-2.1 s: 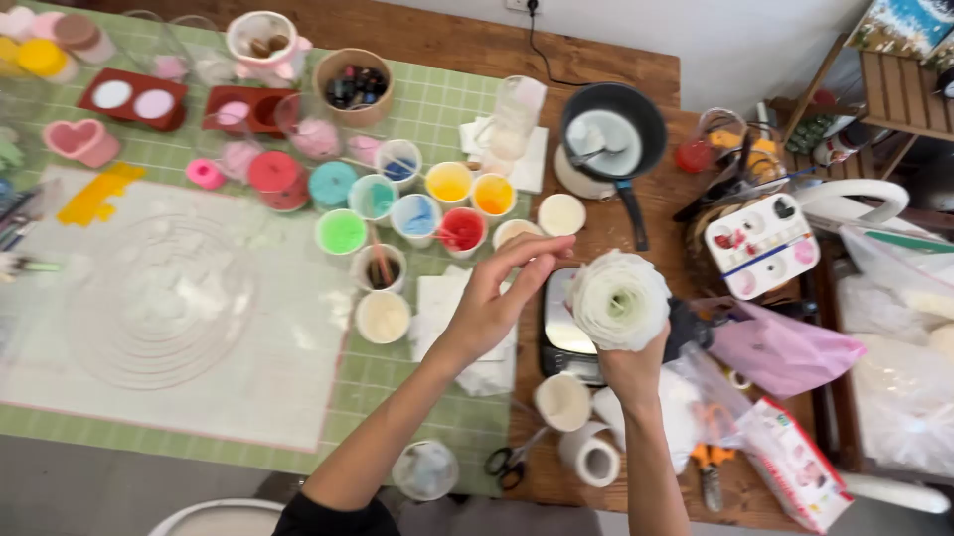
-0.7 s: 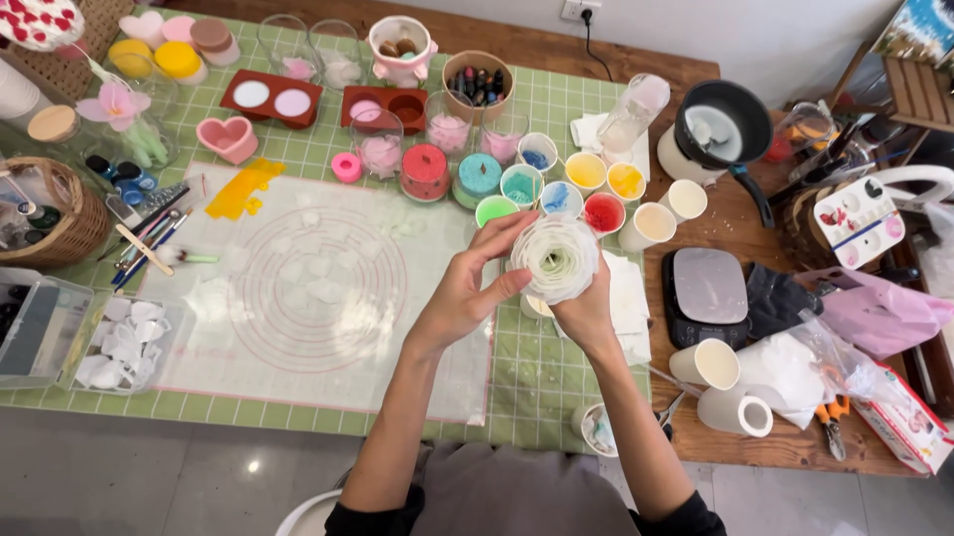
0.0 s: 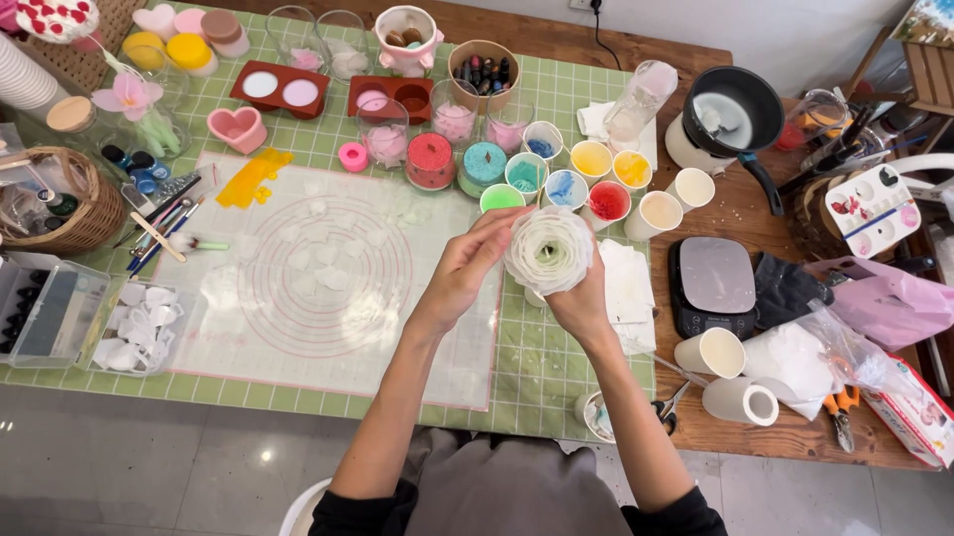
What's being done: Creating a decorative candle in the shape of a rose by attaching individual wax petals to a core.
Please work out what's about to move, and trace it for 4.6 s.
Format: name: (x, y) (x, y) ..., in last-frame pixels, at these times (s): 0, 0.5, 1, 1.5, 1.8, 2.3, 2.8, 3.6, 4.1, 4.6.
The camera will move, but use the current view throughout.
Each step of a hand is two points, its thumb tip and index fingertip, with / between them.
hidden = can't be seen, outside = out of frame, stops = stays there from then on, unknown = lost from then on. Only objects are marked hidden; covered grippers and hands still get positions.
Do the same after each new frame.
white wax rose with green stem: (549, 250) (545, 244) (532, 237) (510, 241) (514, 243) (516, 250) (557, 265) (789, 255) (798, 267) (818, 251)
thin white wax petal: hidden hidden hidden hidden hidden (376, 218) (414, 209) (718, 118) (695, 126) (702, 127)
left hand: (509, 237)/(536, 216) (543, 288)/(524, 201) (299, 259)/(295, 256) (350, 280)/(341, 268) (359, 263)/(358, 261) (381, 235)/(381, 219) (411, 207)/(407, 204) (713, 113)/(710, 111) (687, 133)/(689, 133) (698, 126)/(695, 126)
right hand: (524, 265)/(549, 216) (529, 262)/(538, 225) (502, 264)/(507, 232) (485, 269)/(491, 234) (487, 270)/(496, 234) (492, 275)/(502, 236) (540, 280)/(556, 236) (769, 266)/(794, 235) (779, 276)/(795, 251) (787, 263)/(794, 237)

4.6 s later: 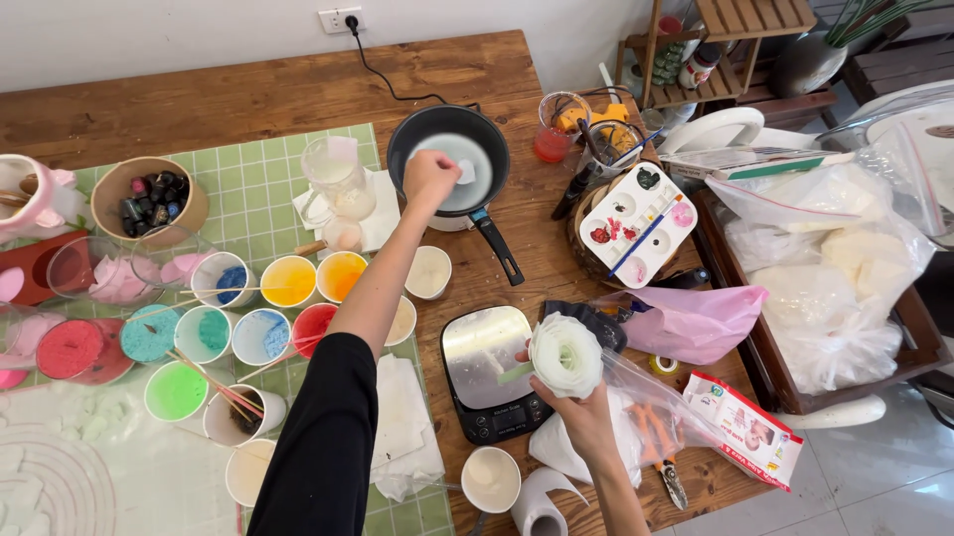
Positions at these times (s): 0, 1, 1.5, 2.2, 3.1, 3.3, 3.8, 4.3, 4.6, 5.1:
white wax rose with green stem: (565, 356) (574, 368) (577, 366) (581, 364) (468, 440) (378, 511) outside outside outside outside
thin white wax petal: (464, 171) (462, 162) (459, 169) (460, 162) (367, 269) (262, 427) outside outside (130, 525) outside
left hand: (458, 171)/(456, 172) (455, 177)/(455, 176) (452, 175)/(455, 174) (450, 177)/(453, 179) (337, 270)/(348, 260) (226, 429)/(247, 412) outside outside (78, 526)/(116, 511) outside/(92, 531)
right hand: (531, 384)/(536, 342) (546, 397)/(550, 359) (547, 395)/(554, 352) (550, 390)/(555, 349) (412, 470)/(438, 408) outside/(338, 470) outside outside outside/(306, 507) outside/(287, 506)

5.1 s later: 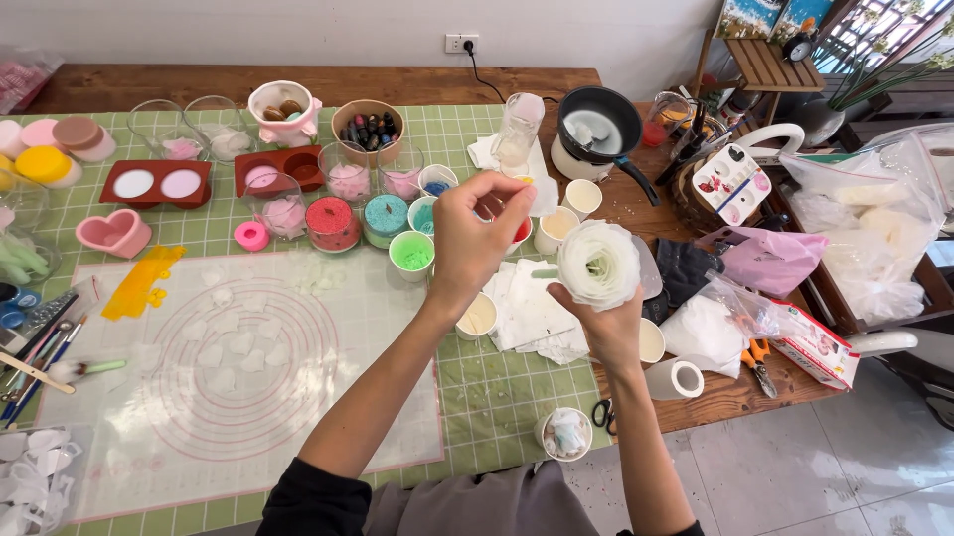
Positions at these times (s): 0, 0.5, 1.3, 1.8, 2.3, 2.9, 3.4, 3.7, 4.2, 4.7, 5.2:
white wax rose with green stem: (599, 265) (580, 266) (557, 261) (560, 258) (562, 261) (554, 259) (546, 255) (548, 256) (552, 254) (546, 249) (543, 254)
thin white wax petal: (541, 195) (554, 210) (549, 213) (556, 213) (557, 214) (549, 214) (537, 211) (539, 210) hidden hidden hidden
left hand: (531, 193)/(530, 197) (544, 204)/(539, 204) (533, 211)/(533, 206) (538, 214)/(537, 206) (541, 213)/(540, 211) (533, 212)/(535, 211) (524, 208)/(524, 202) (526, 208)/(527, 204) (523, 198)/(532, 192) (475, 204)/(504, 202) (505, 228)/(514, 215)
right hand: (551, 290)/(581, 241) (524, 284)/(576, 222) (505, 284)/(560, 232) (511, 283)/(533, 243) (514, 285)/(531, 247) (511, 282)/(527, 241) (506, 285)/(516, 245) (509, 281)/(521, 242) (514, 277)/(529, 232) (502, 276)/(519, 238) (503, 281)/(519, 243)

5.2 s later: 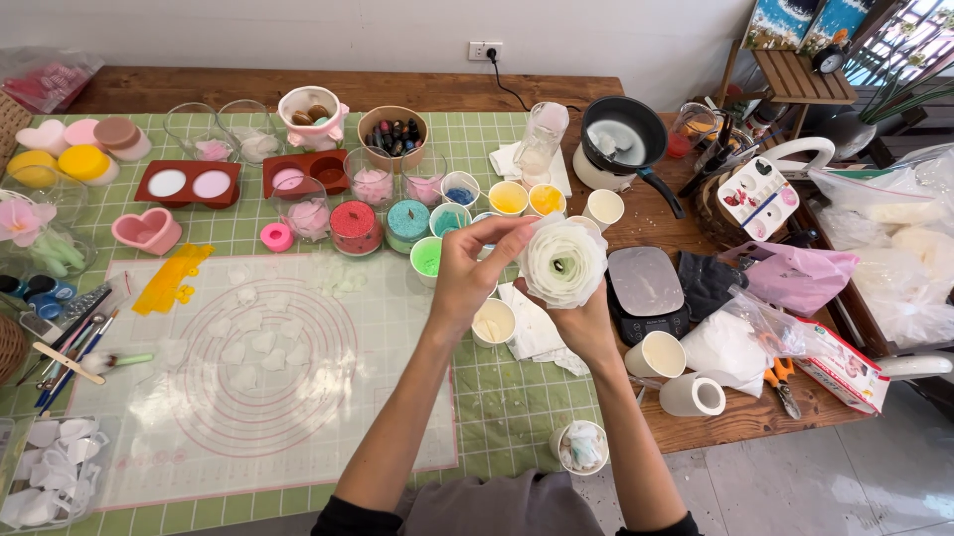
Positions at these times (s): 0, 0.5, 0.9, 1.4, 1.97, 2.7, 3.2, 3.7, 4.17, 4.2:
left hand: (527, 235)/(536, 222) (535, 229)/(541, 218) (540, 233)/(542, 229) (539, 226)/(561, 195) (539, 232)/(553, 201) (503, 219)/(526, 205) (497, 224)/(517, 210) (496, 232)/(515, 222) (514, 228)/(535, 218) (514, 228)/(535, 218)

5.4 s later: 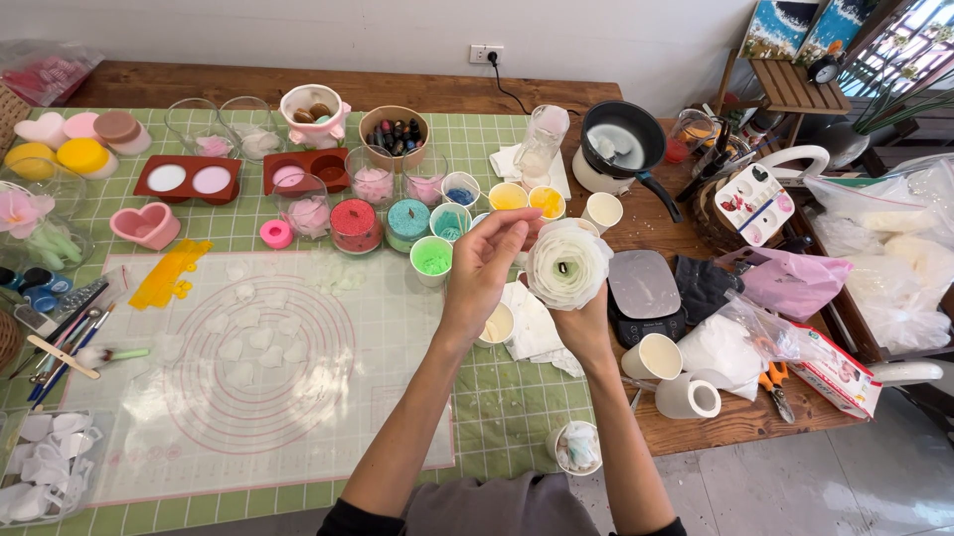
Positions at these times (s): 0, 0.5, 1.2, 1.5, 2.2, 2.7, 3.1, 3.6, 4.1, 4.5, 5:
white wax rose with green stem: (568, 264) (570, 263) (563, 263) (563, 263) (565, 263) (617, 256) (631, 259) (636, 265) (636, 268) (620, 267) (587, 266)
left hand: (522, 227)/(539, 213) (514, 231)/(533, 219) (510, 236)/(526, 221) (510, 237)/(527, 223) (510, 239)/(526, 227) (564, 267)/(568, 236) (595, 294)/(595, 257) (589, 292)/(591, 262) (575, 288)/(582, 251) (549, 280)/(563, 254) (500, 258)/(524, 224)
right hand: (526, 279)/(545, 241) (527, 278)/(543, 249) (522, 280)/(538, 250) (523, 281)/(536, 253) (524, 281)/(536, 255) (603, 282)/(585, 237) (620, 285)/(598, 245) (622, 296)/(597, 238) (619, 307)/(604, 242) (584, 296)/(594, 236) (533, 293)/(559, 253)

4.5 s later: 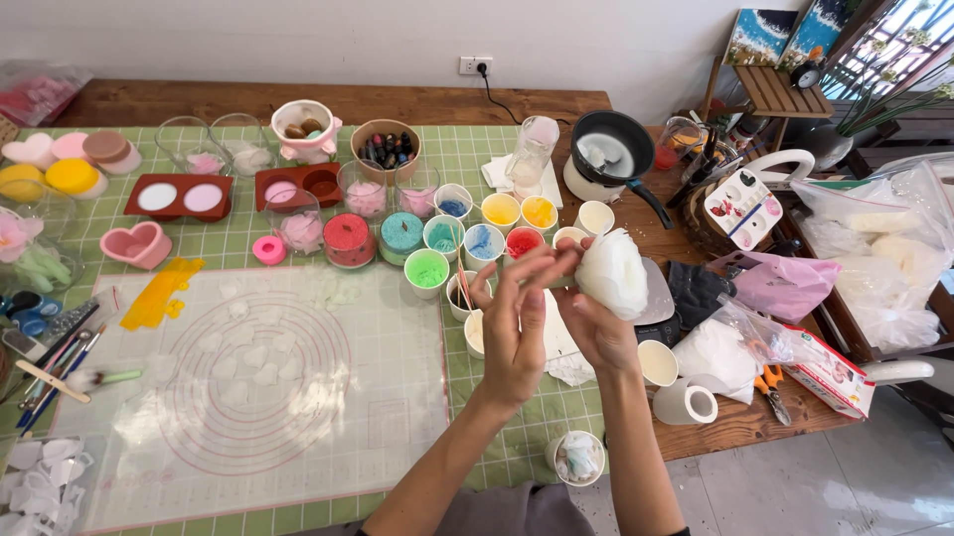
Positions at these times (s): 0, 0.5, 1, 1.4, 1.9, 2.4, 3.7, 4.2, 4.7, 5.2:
white wax rose with green stem: (611, 274) (578, 274) (533, 278) (472, 290) (472, 289) (547, 292) (703, 282) (704, 281) (710, 262) (672, 276)
thin white wax petal: hidden hidden hidden hidden (290, 358) (391, 257) (577, 154) (577, 152) (583, 149) (600, 164)
left hand: (540, 289)/(554, 262) (491, 268)/(515, 233) (390, 263)/(405, 252) (245, 342)/(246, 338) (294, 363)/(286, 355) (386, 257)/(381, 254) (569, 162)/(573, 163) (571, 167)/(573, 165) (574, 156)/(576, 161) (589, 163)/(589, 162)
right hand: (576, 303)/(584, 244) (526, 301)/(550, 261) (496, 309)/(499, 273) (442, 324)/(437, 289) (443, 321)/(440, 288) (526, 308)/(539, 271) (674, 290)/(681, 270) (677, 290)/(684, 270) (682, 275)/(688, 255) (630, 291)/(652, 254)

